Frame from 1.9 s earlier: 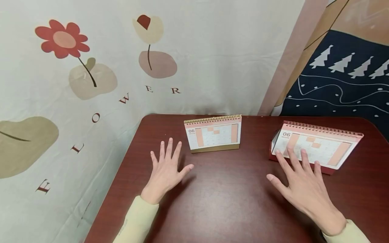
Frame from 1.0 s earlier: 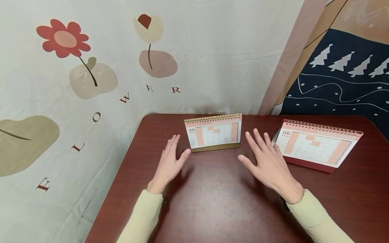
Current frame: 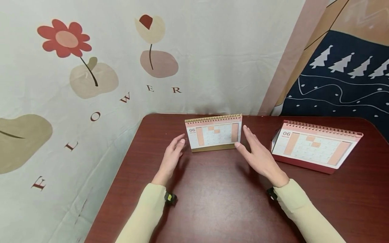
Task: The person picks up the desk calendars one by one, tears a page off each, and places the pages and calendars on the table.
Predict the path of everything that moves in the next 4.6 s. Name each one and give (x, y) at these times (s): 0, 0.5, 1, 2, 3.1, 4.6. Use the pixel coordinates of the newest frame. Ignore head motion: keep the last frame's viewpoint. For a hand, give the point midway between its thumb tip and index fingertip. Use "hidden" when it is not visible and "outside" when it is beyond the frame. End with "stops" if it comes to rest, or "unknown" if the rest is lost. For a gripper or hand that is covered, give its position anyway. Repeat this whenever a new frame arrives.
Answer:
desk calendar with gold base: (214, 133) (214, 133) (214, 133) (217, 134) (221, 135) (226, 142)
white and pink calendar page: (214, 132) (214, 132) (214, 132) (217, 132) (222, 132) (227, 138)
left hand: (179, 137) (181, 137) (182, 138) (186, 140) (189, 144) (197, 150)
right hand: (235, 135) (233, 134) (233, 134) (236, 134) (226, 140) (213, 152)

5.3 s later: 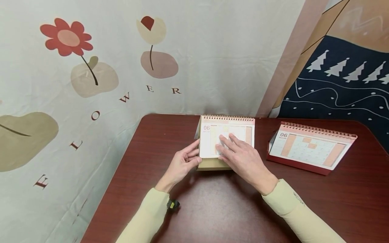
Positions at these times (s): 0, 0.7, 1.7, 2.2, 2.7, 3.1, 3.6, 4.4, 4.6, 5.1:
desk calendar with gold base: (226, 142) (226, 141) (226, 142) (222, 144) (222, 144) (223, 146) (229, 150) (232, 157) stops
white and pink calendar page: (227, 138) (227, 136) (228, 136) (224, 130) (220, 124) (225, 122) (238, 120) (244, 120) (245, 120) (247, 120)
left hand: (196, 150) (195, 150) (194, 151) (192, 153) (192, 152) (193, 155) (195, 157) (195, 160) stops
right hand: (213, 153) (217, 151) (217, 153) (220, 142) (225, 129) (231, 119) (244, 103) (247, 97) (247, 96) (251, 94)

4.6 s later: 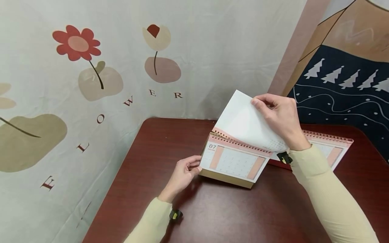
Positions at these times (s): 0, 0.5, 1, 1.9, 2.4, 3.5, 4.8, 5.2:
desk calendar with gold base: (234, 161) (235, 162) (228, 154) (222, 146) (218, 142) stops
white and pink calendar page: (246, 124) (248, 123) (267, 120) (302, 115) (301, 125) (276, 164) (262, 204) (262, 204)
left hand: (198, 164) (199, 164) (194, 162) (190, 156) (187, 153) (188, 155) (186, 153) (179, 149)

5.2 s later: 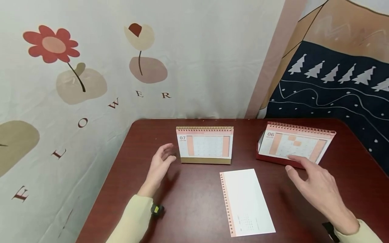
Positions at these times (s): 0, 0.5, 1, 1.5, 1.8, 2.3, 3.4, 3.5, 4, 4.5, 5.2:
desk calendar with red base: (296, 144) (296, 144) (296, 144) (296, 144) (296, 144) (296, 144) (297, 145) (297, 145) (297, 145) (301, 144) (304, 142)
white and pink calendar page: (297, 143) (297, 143) (297, 143) (297, 143) (297, 143) (297, 143) (298, 144) (297, 144) (298, 144) (302, 143) (305, 140)
left hand: (168, 150) (161, 141) (194, 146) (232, 155) (250, 156) (256, 144) (259, 142) (258, 142) (259, 144) (263, 144) (265, 143)
right hand: (283, 162) (294, 154) (309, 151) (318, 149) (323, 146) (331, 141) (324, 141) (324, 141) (324, 140) (328, 138) (335, 134)

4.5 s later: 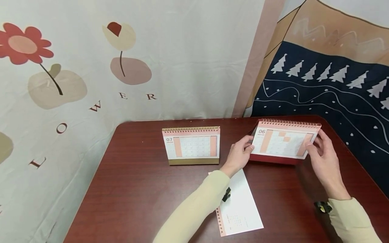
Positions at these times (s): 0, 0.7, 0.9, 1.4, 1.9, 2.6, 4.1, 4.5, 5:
desk calendar with red base: (284, 141) (287, 139) (287, 138) (284, 140) (285, 143) (287, 138) (281, 140) (279, 141) (276, 139)
white and pink calendar page: (286, 140) (289, 137) (288, 135) (286, 137) (287, 139) (289, 134) (282, 136) (280, 136) (278, 131)
left hand: (250, 143) (252, 142) (251, 141) (250, 142) (249, 142) (250, 140) (243, 148) (241, 148) (239, 147)
right hand: (310, 134) (316, 130) (320, 130) (281, 145) (262, 153) (256, 151) (261, 151) (259, 152) (263, 153)

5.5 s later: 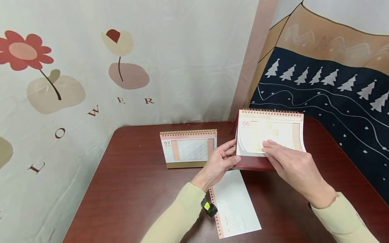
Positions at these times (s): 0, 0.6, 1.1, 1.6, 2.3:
white and pink calendar page: (271, 132) (272, 131) (270, 126) (268, 122) (285, 109)
right hand: (259, 154) (262, 153) (270, 143) (278, 125) (299, 92)

